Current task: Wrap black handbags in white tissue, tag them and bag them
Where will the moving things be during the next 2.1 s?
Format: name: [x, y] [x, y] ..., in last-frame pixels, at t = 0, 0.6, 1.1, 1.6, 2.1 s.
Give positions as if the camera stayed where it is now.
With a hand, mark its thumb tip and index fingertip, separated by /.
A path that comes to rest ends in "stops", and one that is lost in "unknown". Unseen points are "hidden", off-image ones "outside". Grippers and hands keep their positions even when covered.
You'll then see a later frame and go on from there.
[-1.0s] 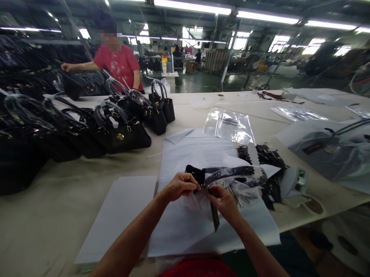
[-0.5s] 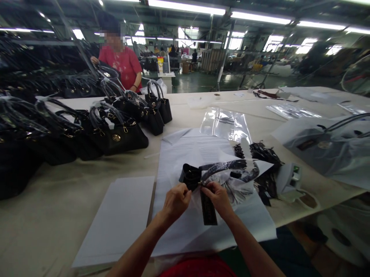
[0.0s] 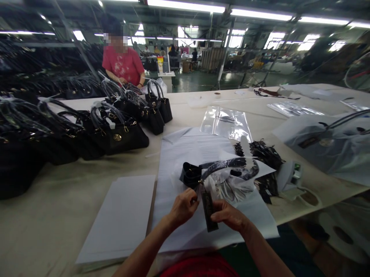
dark brand tag with gold lettering: [209, 211] [206, 189] [203, 185] [203, 184] [199, 185]
left hand: [196, 201]/[193, 204] [200, 216]/[201, 210] [204, 211]/[206, 203] [201, 203]/[203, 198] [192, 192]/[185, 193]
right hand: [213, 220]/[206, 214] [205, 195]/[206, 194] [206, 190]/[202, 202] [203, 198]/[203, 202] [211, 189]/[210, 194]

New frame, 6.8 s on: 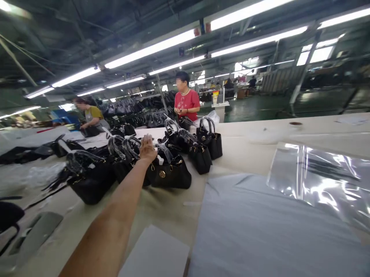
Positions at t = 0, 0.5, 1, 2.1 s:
black handbag with gold emblem: [169, 173] [168, 181] outside outside
white tissue sheet: [266, 231] [266, 231] [266, 231] outside
left hand: [155, 150]/[151, 137] [166, 148]/[161, 151] [275, 207]/[249, 198] unknown

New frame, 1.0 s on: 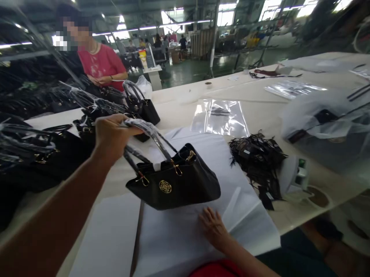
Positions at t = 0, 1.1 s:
black handbag with gold emblem: [175, 185] [203, 170]
left hand: [145, 124]/[138, 127] [213, 196]/[215, 178]
right hand: [203, 232]/[198, 217] [224, 233]/[226, 235]

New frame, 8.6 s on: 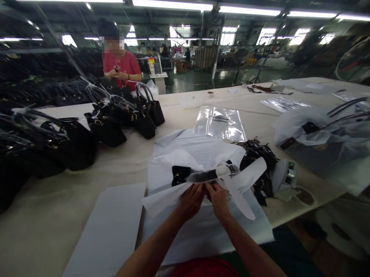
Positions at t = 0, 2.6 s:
left hand: [200, 196]/[206, 187] [226, 214]/[235, 206]
right hand: [205, 182]/[205, 189] [268, 164]/[264, 164]

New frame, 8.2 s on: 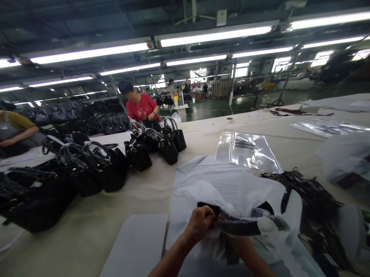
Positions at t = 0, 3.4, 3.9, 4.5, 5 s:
white tissue sheet: [228, 196] hidden hidden [241, 205] [238, 207]
dark brand tag with gold lettering: hidden hidden hidden [223, 230] [191, 236]

